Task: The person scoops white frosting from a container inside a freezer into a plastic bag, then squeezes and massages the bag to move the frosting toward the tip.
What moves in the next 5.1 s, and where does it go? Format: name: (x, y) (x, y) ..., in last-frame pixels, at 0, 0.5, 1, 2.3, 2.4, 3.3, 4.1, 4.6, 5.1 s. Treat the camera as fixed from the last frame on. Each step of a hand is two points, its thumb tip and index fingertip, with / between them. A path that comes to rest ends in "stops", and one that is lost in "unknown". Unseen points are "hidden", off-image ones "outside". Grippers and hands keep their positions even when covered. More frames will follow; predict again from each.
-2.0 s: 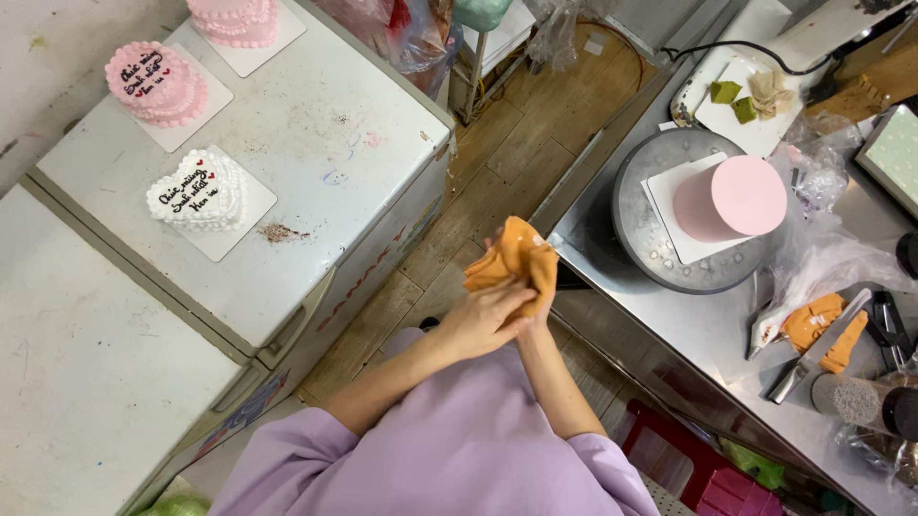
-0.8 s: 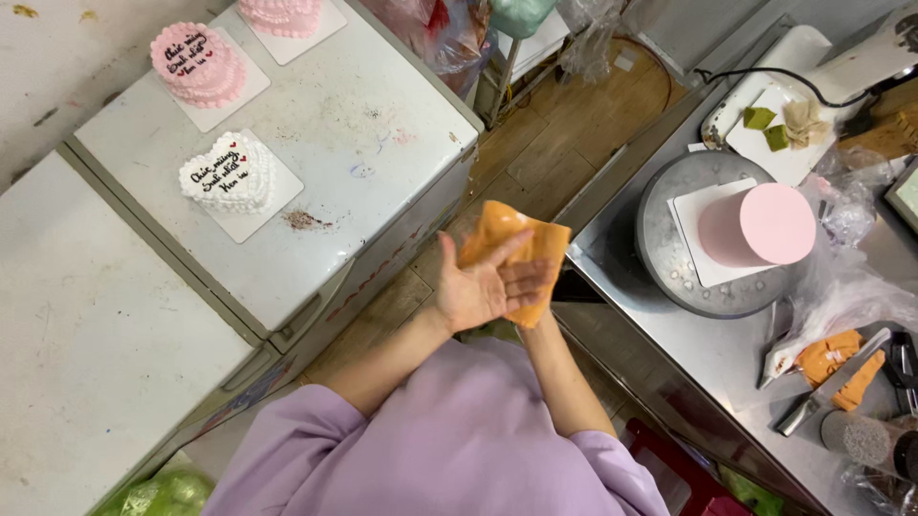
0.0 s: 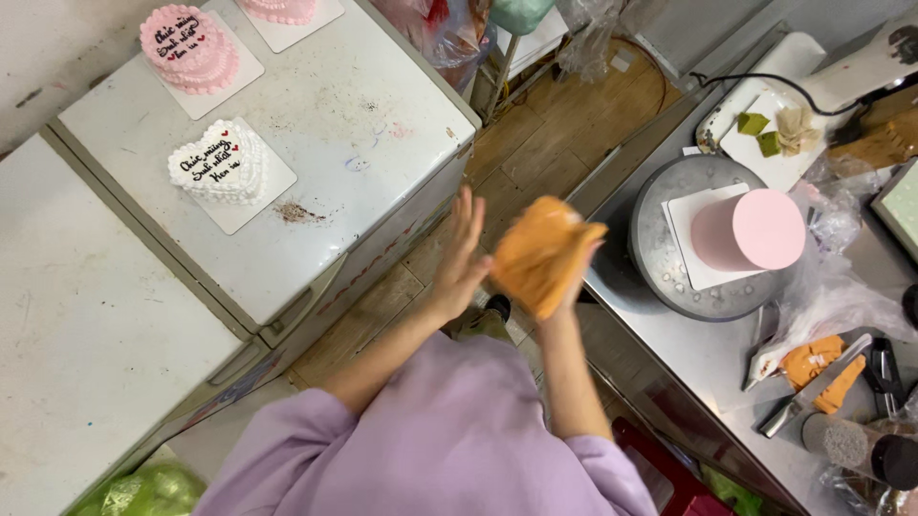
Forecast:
orange cloth: (545, 255) (512, 262) (491, 253) (372, 186) (376, 189) (464, 233) (468, 258) (588, 240) (644, 240)
left hand: (490, 258)/(477, 202) (473, 250)/(509, 240) (494, 240)/(491, 218) (367, 175)/(400, 165) (361, 183)/(394, 162) (443, 240)/(473, 208) (440, 246)/(454, 194) (587, 276)/(618, 258) (549, 220)/(570, 225)
right hand: (601, 242)/(546, 215) (539, 248)/(541, 210) (507, 240)/(537, 211) (517, 324)/(563, 262) (525, 318)/(552, 273) (519, 277)/(534, 236) (518, 275)/(497, 246) (637, 255)/(577, 223) (667, 253)/(636, 225)

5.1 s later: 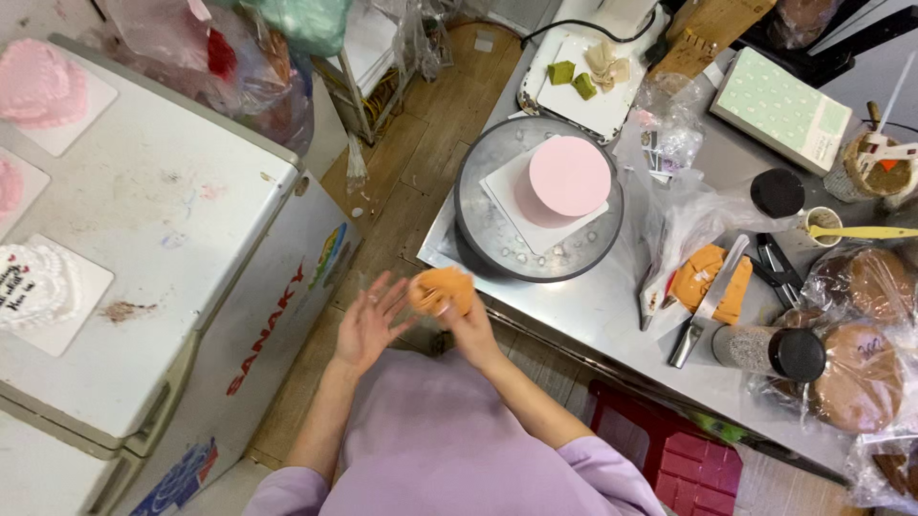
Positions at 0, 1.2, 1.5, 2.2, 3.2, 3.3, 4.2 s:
orange cloth: (440, 291) (408, 307) (423, 305) (404, 322) (601, 295) (602, 322) (602, 322)
left hand: (358, 291)/(398, 282) (429, 322)/(416, 289) (447, 359)/(411, 293) (359, 252)/(321, 230) (481, 307)/(468, 260) (493, 316)/(487, 267) (408, 349)/(376, 313)
right hand: (444, 308)/(427, 280) (410, 315)/(394, 291) (421, 293)/(407, 256) (392, 316)/(387, 290) (624, 304)/(624, 295) (621, 311)/(633, 302) (469, 347)/(465, 348)

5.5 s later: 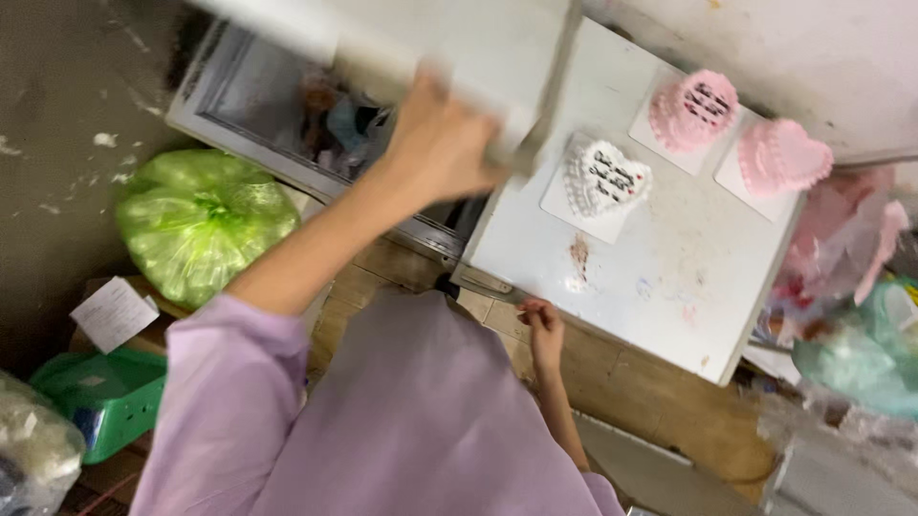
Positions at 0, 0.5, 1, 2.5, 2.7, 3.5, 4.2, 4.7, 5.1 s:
white chest freezer lid: (416, 50) outside stops
small round bag of pink frosting: hidden hidden hidden (323, 25) (323, 25) (323, 25) (323, 25) (338, 30) (350, 26)
crumpled translucent piping bag: hidden hidden hidden hidden hidden (299, 108) (306, 77) stops
left hand: (498, 176)/(460, 152) (325, 114)/(240, 42) (247, 142)/(197, 99) (251, 79)/(232, 57) (252, 79)/(235, 62) (254, 79)/(242, 73) (248, 67)/(238, 63) stops
right hand: (529, 306)/(523, 303) (463, 244)/(456, 239) (346, 135)/(345, 132) (408, 160)/(399, 168) (394, 132)/(394, 137) (320, 150)/(323, 154) (373, 81)/(375, 72) (362, 76)/(362, 73) (363, 80)/(369, 71)

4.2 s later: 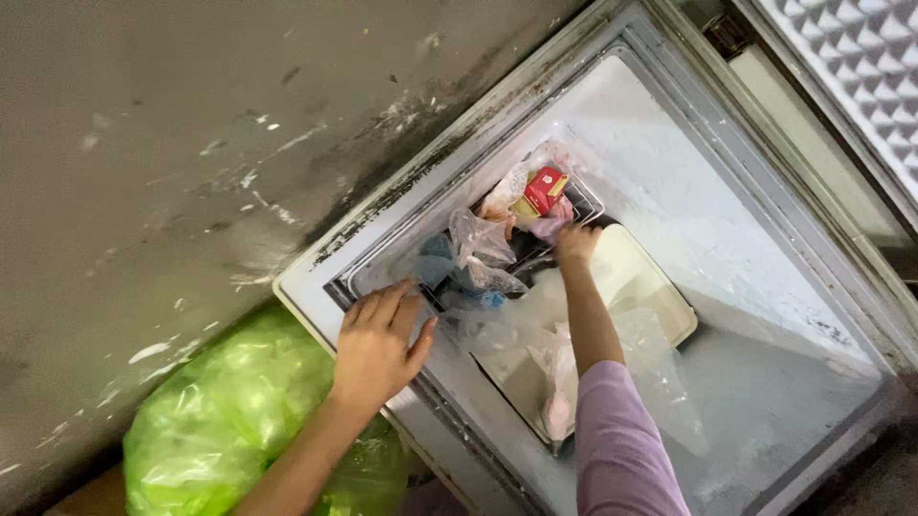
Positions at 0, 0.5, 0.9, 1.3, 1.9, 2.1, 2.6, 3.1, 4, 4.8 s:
small round bag of pink frosting: (554, 218) (568, 207) (598, 236) (631, 268) (653, 277) (642, 291) stops
crumpled translucent piping bag: (480, 247) (480, 247) (480, 247) (480, 247) (480, 247) (480, 247) (483, 272) (582, 262) (587, 235) (587, 235)
blue frosting piping bag: (485, 297) (485, 297) (485, 297) (485, 297) (485, 297) (485, 297) (485, 297) (485, 297) (485, 297) (540, 217)
left hand: (430, 324)/(416, 302) (427, 328)/(411, 309) (429, 324)/(414, 306) (429, 331)/(412, 317) (425, 338)/(409, 333) (428, 338)/(412, 332) (430, 339)/(412, 332) (430, 342)/(411, 334) stops
right hand: (556, 234)/(564, 221) (547, 228)/(547, 219) (542, 226)/(556, 216) (639, 264)/(636, 253) (673, 283)/(665, 278) (606, 270)/(619, 262) (452, 275)/(467, 265) (606, 242)/(578, 240) (520, 282)/(539, 256) (605, 216)/(608, 198)

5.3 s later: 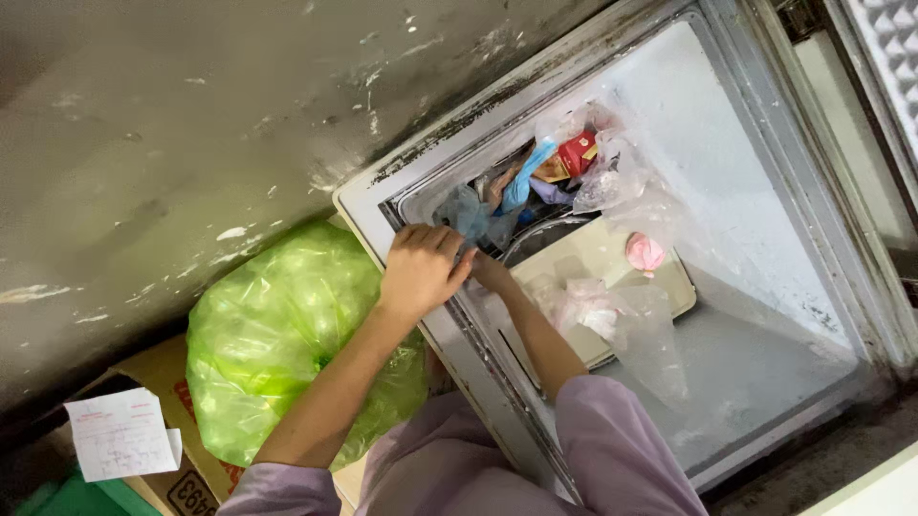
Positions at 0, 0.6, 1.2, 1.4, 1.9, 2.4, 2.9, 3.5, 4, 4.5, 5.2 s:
piping bag with pink frosting: (577, 308) (577, 308) (577, 308) (577, 308) (577, 308) (577, 308) (577, 308) (566, 299) outside hidden outside
clear piping bag with metal tip: (558, 352) (558, 352) (558, 352) (558, 352) (558, 352) (558, 352) (558, 352) (540, 293) outside outside outside
piping bag with white frosting: (545, 210) (582, 156) (599, 141) (599, 141) (530, 170) (519, 185) (519, 185) (519, 185) (519, 185) (519, 185) hidden
left hand: (472, 254)/(454, 246) (474, 255)/(456, 247) (467, 253)/(452, 245) (467, 251)/(450, 245) (457, 244)/(442, 241) (447, 239)/(435, 237) (446, 233)/(433, 236) (444, 241)/(434, 242) (441, 262)/(441, 240) outside outside
right hand: (469, 259)/(482, 236) (557, 217)/(567, 205) (514, 226)/(514, 212) (541, 200)/(542, 198) (581, 207)/(594, 182) (528, 273)/(538, 254) (560, 285)/(565, 284) (503, 313)/(512, 297) outside outside outside

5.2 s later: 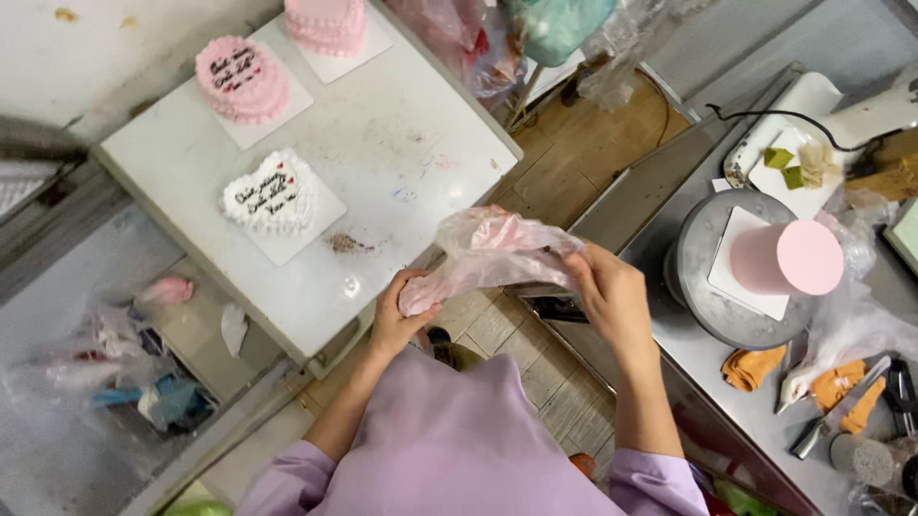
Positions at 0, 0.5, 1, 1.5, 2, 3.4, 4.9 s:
piping bag with pink frosting: (485, 258) (541, 175) (814, 47) (749, 20) (718, 43) (723, 75) (689, 116)
clear piping bag with metal tip: (452, 275) (469, 174) (474, 139) (487, 69) outside stops
left hand: (438, 304)/(425, 273) (443, 261)/(466, 224) (443, 221)/(436, 211) (443, 178)/(441, 140) (571, 178)/(574, 139) (614, 136)/(607, 134) (602, 155)/(595, 132)
right hand: (561, 259)/(568, 230) (665, 153)/(673, 171) (862, 53)/(855, 66) (870, 18)/(808, 22) (736, 66)/(686, 69) (710, 136)/(721, 118) (619, 171)/(623, 161)

